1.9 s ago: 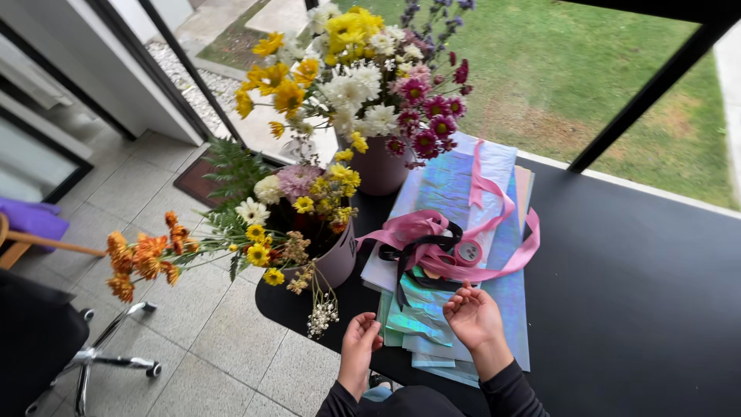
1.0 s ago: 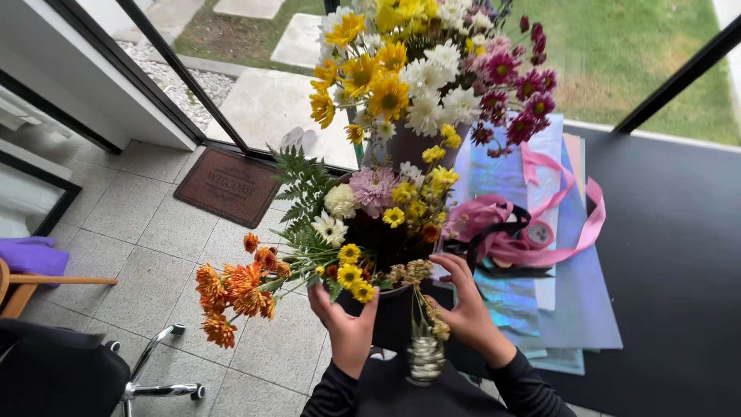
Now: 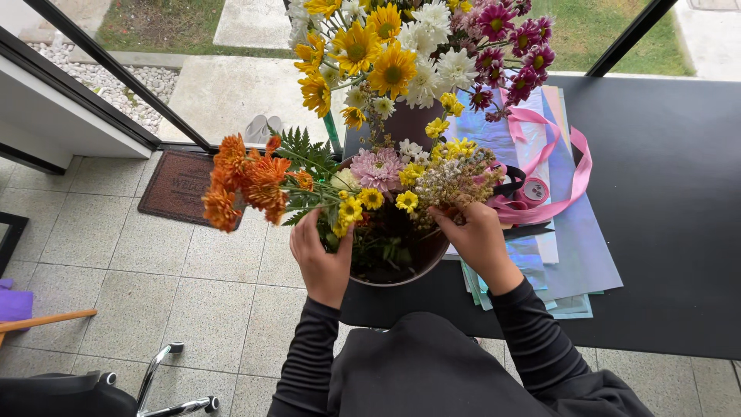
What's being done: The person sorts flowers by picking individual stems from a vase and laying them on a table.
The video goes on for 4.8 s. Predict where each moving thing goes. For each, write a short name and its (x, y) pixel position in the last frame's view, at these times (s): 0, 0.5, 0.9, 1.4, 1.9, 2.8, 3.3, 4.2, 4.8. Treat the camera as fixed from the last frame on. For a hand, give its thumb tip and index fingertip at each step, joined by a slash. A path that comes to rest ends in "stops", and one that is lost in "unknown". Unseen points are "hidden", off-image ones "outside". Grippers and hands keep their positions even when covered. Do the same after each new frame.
bunch of dried flower stems: (452, 191) (449, 183) (445, 204) (426, 211) (424, 209) (425, 222) (433, 238) (298, 388) outside
left hand: (351, 226)/(319, 209) (375, 299)/(314, 331) (432, 286)/(413, 247) (412, 250)/(414, 242) (411, 237)/(403, 230) (402, 241)/(407, 241) (418, 261)/(416, 222) (336, 341)/(335, 339) (381, 357)/(366, 358)
right hand: (434, 205)/(447, 218) (435, 206)/(452, 210) (435, 228)/(443, 232) (432, 237)/(439, 222) (437, 235)/(437, 221) (438, 238)/(437, 224) (436, 254)/(430, 248) (422, 278)/(420, 264) (413, 283)/(411, 280)

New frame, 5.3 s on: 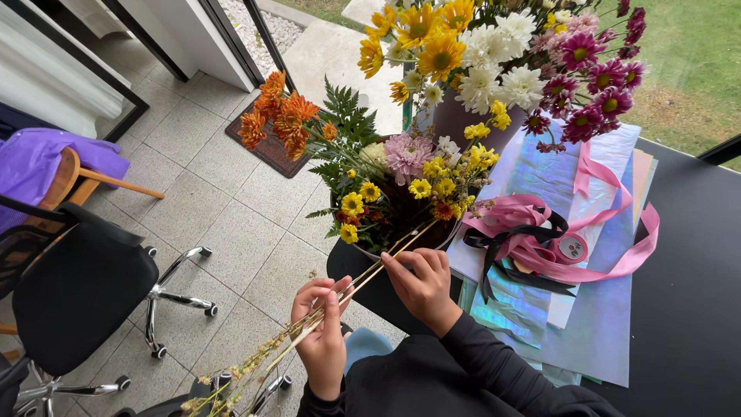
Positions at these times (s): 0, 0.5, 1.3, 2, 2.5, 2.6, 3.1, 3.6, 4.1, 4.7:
bunch of dried flower stems: (295, 332) (271, 343) (277, 347) (249, 311) (258, 323) (256, 329) (256, 327) (267, 338) (247, 328) (248, 309)
left hand: (332, 298)/(332, 296) (294, 321)/(294, 317) (307, 319)/(308, 318) (300, 298)/(246, 291) (308, 293)/(319, 281) (306, 295)/(317, 281) (298, 297)/(310, 287) (311, 311)/(319, 300) (314, 298)/(315, 287) (285, 289)/(293, 279)
right hand: (386, 260)/(383, 256) (404, 271)/(402, 258) (410, 259)/(408, 237) (413, 243)/(406, 241) (406, 245)/(403, 238) (405, 254)/(407, 236) (396, 272)/(411, 238) (408, 249)/(399, 239) (403, 244)/(401, 242) (400, 258)/(412, 224)

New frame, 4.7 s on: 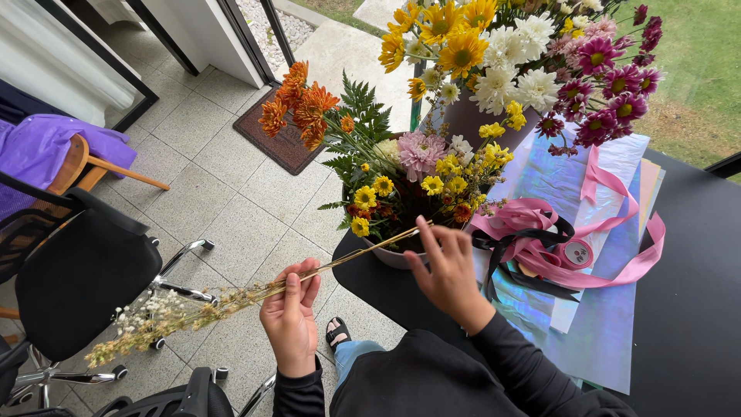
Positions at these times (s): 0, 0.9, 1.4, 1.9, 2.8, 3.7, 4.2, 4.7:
bunch of dried flower stems: (255, 297) (262, 292) (264, 289) (269, 286) (273, 287) (279, 291) (244, 295) (388, 200)
left hand: (292, 278)/(300, 269) (293, 281)/(300, 270) (291, 277)/(295, 267) (284, 276)/(287, 266) (290, 277)/(291, 268) (294, 280)/(295, 270) (292, 284)/(292, 269) (450, 270)/(454, 247)
right hand: (406, 253)/(420, 220) (412, 247)/(409, 249) (418, 241)/(412, 245) (403, 263)/(413, 236) (399, 267)/(412, 232) (399, 265)/(409, 229) (424, 261)/(420, 260) (459, 343)/(443, 332)

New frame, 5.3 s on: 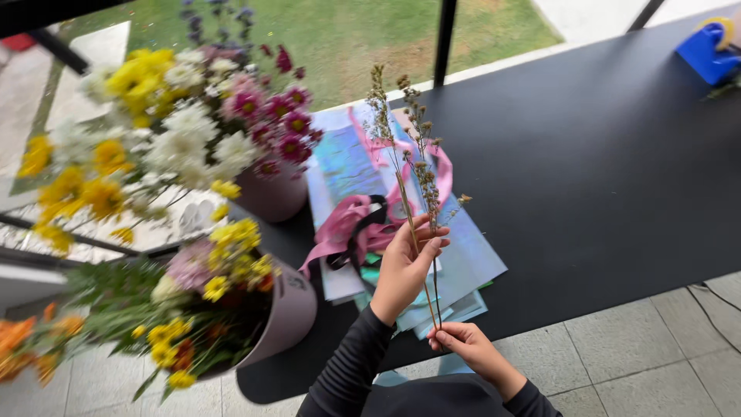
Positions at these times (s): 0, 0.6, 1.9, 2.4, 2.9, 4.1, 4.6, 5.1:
bunch of dried flower stems: (415, 197) (509, 123) (481, 128) stops
orange chrysanthemum stem with one bloom and buds: (264, 284) (264, 284) (264, 284) (264, 284) (264, 284) (264, 284) (255, 286) (218, 319)
left hand: (437, 242)/(434, 218) (526, 180)/(515, 172) (495, 216)/(490, 210) (477, 237)/(473, 231) (425, 245)/(420, 236) (264, 304)/(252, 301) (243, 299)/(249, 296) (218, 324)/(222, 314)
right hand: (438, 334)/(429, 341) (536, 204)/(531, 210) (506, 191)/(506, 182) (506, 196)/(508, 183) (472, 214)/(482, 190) (294, 283)/(287, 270) (284, 295)/(272, 287) (262, 302)/(253, 292)

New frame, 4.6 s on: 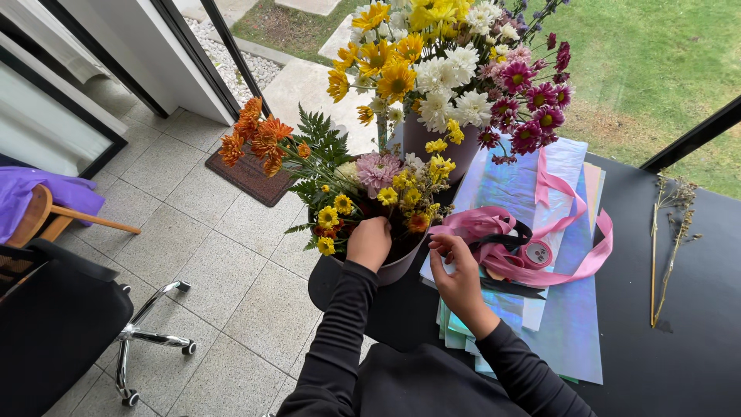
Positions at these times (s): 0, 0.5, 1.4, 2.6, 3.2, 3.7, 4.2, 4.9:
orange chrysanthemum stem with one bloom and buds: (412, 226) (386, 230) (370, 250) (277, 279) (274, 294) (270, 301) (275, 299) (283, 298)
left hand: (386, 227)/(387, 228) (368, 232)/(371, 227) (373, 248)/(380, 251) (268, 287)/(273, 283) (258, 305)/(267, 304) (253, 313)/(260, 310) (263, 322)/(250, 301) (286, 299)/(282, 288)
right hand: (433, 251)/(432, 237) (413, 242)/(410, 230) (384, 256)/(379, 232) (382, 277)/(375, 260) (372, 280)/(382, 238) (366, 282)/(372, 242) (378, 253)/(376, 242) (378, 265)/(383, 235)

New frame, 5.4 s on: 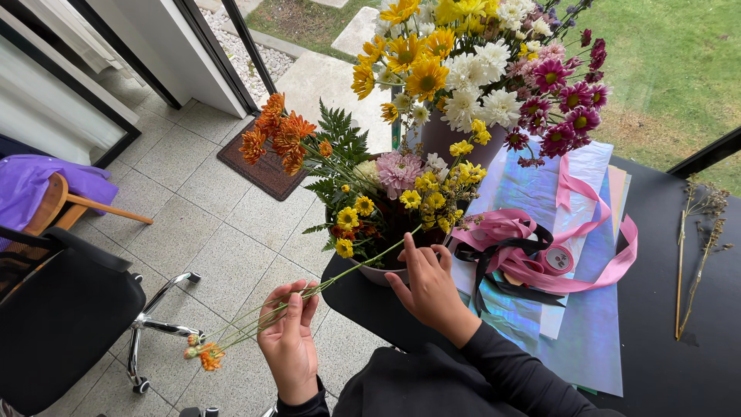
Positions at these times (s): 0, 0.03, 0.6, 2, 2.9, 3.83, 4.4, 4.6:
orange chrysanthemum stem with one bloom and buds: (301, 297) (301, 297) (305, 295) (303, 292) (310, 277) (295, 288) (510, 243) (592, 251)
left hand: (296, 298)/(291, 289) (296, 298)/(291, 289) (299, 296)/(294, 287) (300, 287)/(292, 279) (314, 271)/(309, 261) (310, 284)/(303, 272) (517, 280)/(523, 253) (600, 292)/(606, 279)
right hand: (390, 275)/(406, 236) (390, 275)/(401, 237) (396, 271)/(397, 239) (398, 265)/(405, 236) (412, 247)/(417, 228) (415, 259)/(410, 253) (489, 322)/(489, 310) (543, 342)/(538, 329)

